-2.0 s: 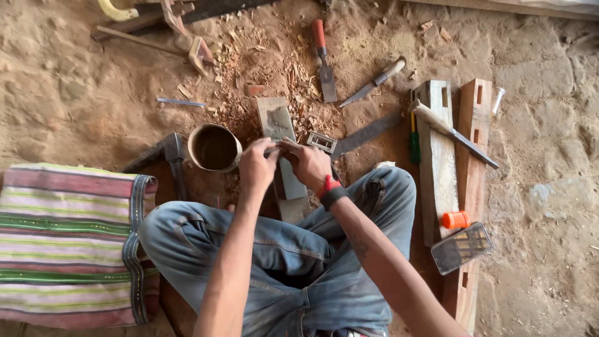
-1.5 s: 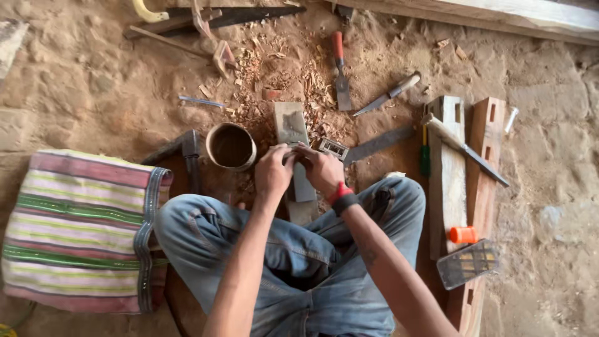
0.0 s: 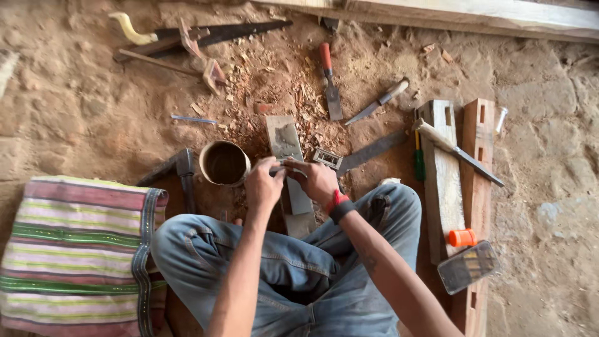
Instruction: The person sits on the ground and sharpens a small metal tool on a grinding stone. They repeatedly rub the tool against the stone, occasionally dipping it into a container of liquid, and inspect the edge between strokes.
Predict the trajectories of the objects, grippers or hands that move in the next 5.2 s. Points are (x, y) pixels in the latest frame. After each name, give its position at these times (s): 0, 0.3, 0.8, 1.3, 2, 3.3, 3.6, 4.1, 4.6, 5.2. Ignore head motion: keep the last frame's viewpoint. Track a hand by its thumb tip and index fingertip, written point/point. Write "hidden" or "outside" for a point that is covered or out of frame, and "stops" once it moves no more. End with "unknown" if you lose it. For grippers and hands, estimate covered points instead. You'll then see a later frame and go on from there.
small flat metal blade: (281, 168) (285, 203) (288, 202) (295, 204) (294, 165) (295, 211) (292, 168) (293, 167) (293, 167) (298, 192)
left hand: (284, 172)/(276, 161) (286, 203)/(281, 196) (287, 202)/(282, 193) (291, 205)/(290, 195) (295, 171)/(292, 163) (294, 211)/(291, 199) (292, 175)/(290, 167) (294, 173)/(290, 163) (293, 174)/(290, 165) (294, 195)/(293, 189)
right hand: (291, 175)/(286, 163) (297, 209)/(292, 193) (299, 210)/(292, 196) (308, 211)/(299, 195) (303, 177)/(300, 165) (307, 215)/(298, 200) (302, 181)/(296, 170) (305, 179)/(298, 167) (304, 180)/(297, 168) (308, 203)/(301, 189)

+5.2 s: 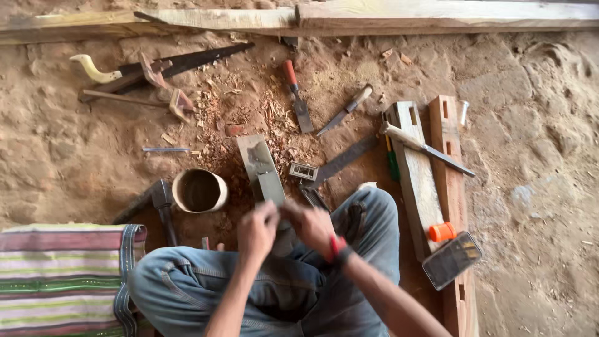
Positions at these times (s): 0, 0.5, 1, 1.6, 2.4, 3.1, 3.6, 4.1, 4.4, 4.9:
small flat metal blade: (279, 209) (278, 213) (277, 213) (277, 224) (275, 186) (279, 196) (281, 198) (281, 198) (283, 206) (281, 204)
left hand: (275, 213)/(273, 207) (277, 216)/(273, 209) (276, 216)/(272, 208) (277, 224)/(274, 213) (271, 193)/(268, 183) (271, 206)/(271, 196) (271, 203)/(275, 194) (271, 206)/(277, 195) (275, 215)/(280, 203) (273, 210)/(276, 198)
right hand: (290, 218)/(281, 206) (287, 220)/(280, 209) (290, 221)/(280, 207) (290, 228)/(282, 215) (284, 190)/(278, 181) (292, 203)/(290, 196) (292, 209)/(282, 194) (291, 208)/(284, 196) (293, 218)/(287, 208) (290, 214)/(283, 205)

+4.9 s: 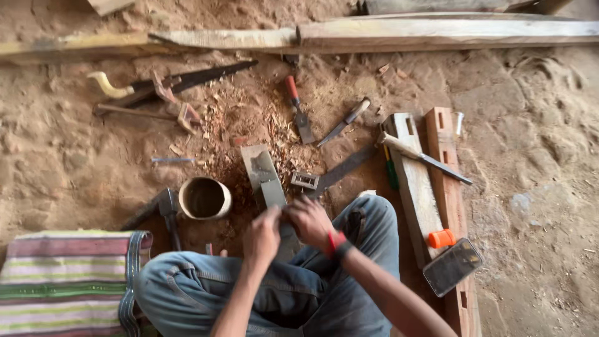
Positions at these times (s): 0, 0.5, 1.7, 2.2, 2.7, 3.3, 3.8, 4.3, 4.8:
small flat metal blade: (283, 213) (280, 210) (282, 222) (280, 225) (281, 228) (277, 206) (275, 205) stops
left hand: (275, 219)/(278, 208) (273, 219)/(274, 205) (272, 227)/(274, 214) (272, 231)/(275, 220) (273, 233)/(276, 218) (270, 212)/(272, 202) (263, 214)/(267, 200) (263, 216)/(268, 203) (262, 214)/(268, 208)
right hand: (291, 223)/(285, 214) (287, 224)/(282, 216) (291, 231)/(282, 219) (288, 235)/(279, 222) (291, 237)/(281, 223) (287, 219)/(278, 208) (286, 216)/(275, 208) (282, 219)/(274, 209) (281, 221)/(272, 208)

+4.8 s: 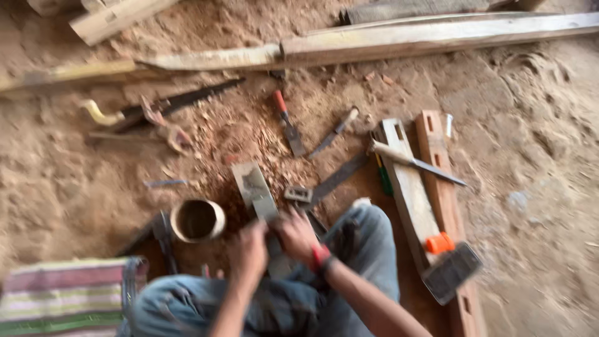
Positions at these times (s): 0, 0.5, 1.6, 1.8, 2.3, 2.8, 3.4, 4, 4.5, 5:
small flat metal blade: (270, 225) (270, 226) (266, 210) (270, 220) (271, 217) (276, 216) (277, 239) stops
left hand: (258, 231)/(264, 223) (260, 233)/(264, 222) (258, 221)/(259, 206) (263, 232)/(265, 217) (263, 225)/(265, 215) (268, 224)/(270, 214) (272, 241)/(273, 230) stops
right hand: (278, 236)/(268, 224) (280, 236)/(270, 221) (276, 223)/(265, 211) (281, 234)/(270, 219) (285, 230)/(272, 217) (283, 227)/(274, 217) (286, 246)/(277, 234) stops

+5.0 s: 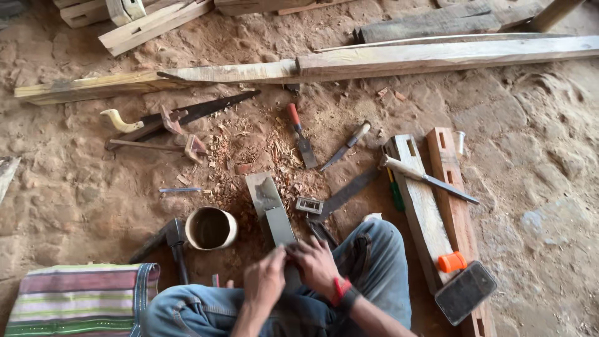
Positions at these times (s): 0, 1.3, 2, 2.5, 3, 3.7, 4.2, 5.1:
small flat metal blade: (285, 250) (279, 223) (284, 256) (288, 254) (285, 252) (281, 221) (278, 227) (282, 244)
left hand: (279, 253)/(280, 239) (275, 231)/(276, 220) (277, 265)/(280, 249) (278, 258)/(281, 243) (281, 254)/(281, 239) (276, 233)/(278, 220) (273, 238)/(275, 226) (275, 251)/(278, 238)
right hand: (297, 257)/(287, 243) (291, 237)/(278, 227) (297, 268)/(286, 250) (295, 261)/(286, 245) (295, 260)/(286, 244) (290, 233)/(281, 220) (288, 241)/(279, 226) (290, 256)/(282, 240)

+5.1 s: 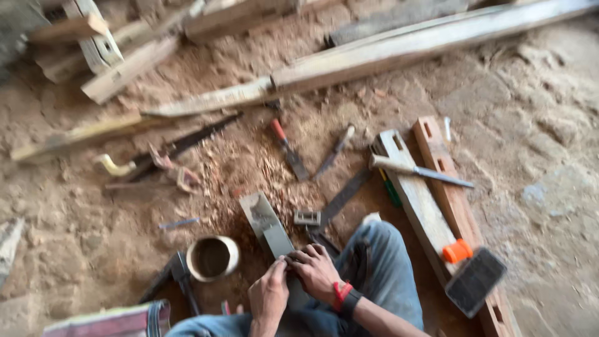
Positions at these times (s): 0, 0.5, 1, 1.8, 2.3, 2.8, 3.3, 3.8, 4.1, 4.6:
small flat metal blade: (285, 259) (287, 264) (291, 267) (276, 230) (275, 227) (274, 225) (280, 233) (281, 237) (293, 270) (291, 268)
left hand: (281, 268)/(281, 254) (282, 272)/(283, 258) (283, 274)/(283, 259) (273, 243)/(274, 233) (271, 245)/(272, 230) (272, 239)/(273, 229) (276, 245)/(278, 235) (275, 251)/(276, 237) (284, 275)/(286, 259) (284, 275)/(284, 259)
right hand: (296, 270)/(286, 256) (299, 273)/(287, 259) (305, 277)/(290, 263) (286, 241)/(277, 232) (285, 240)/(276, 231) (286, 237)/(276, 227) (293, 244)/(283, 237) (292, 248)/(282, 240) (302, 276)/(291, 264) (301, 275)/(289, 261)

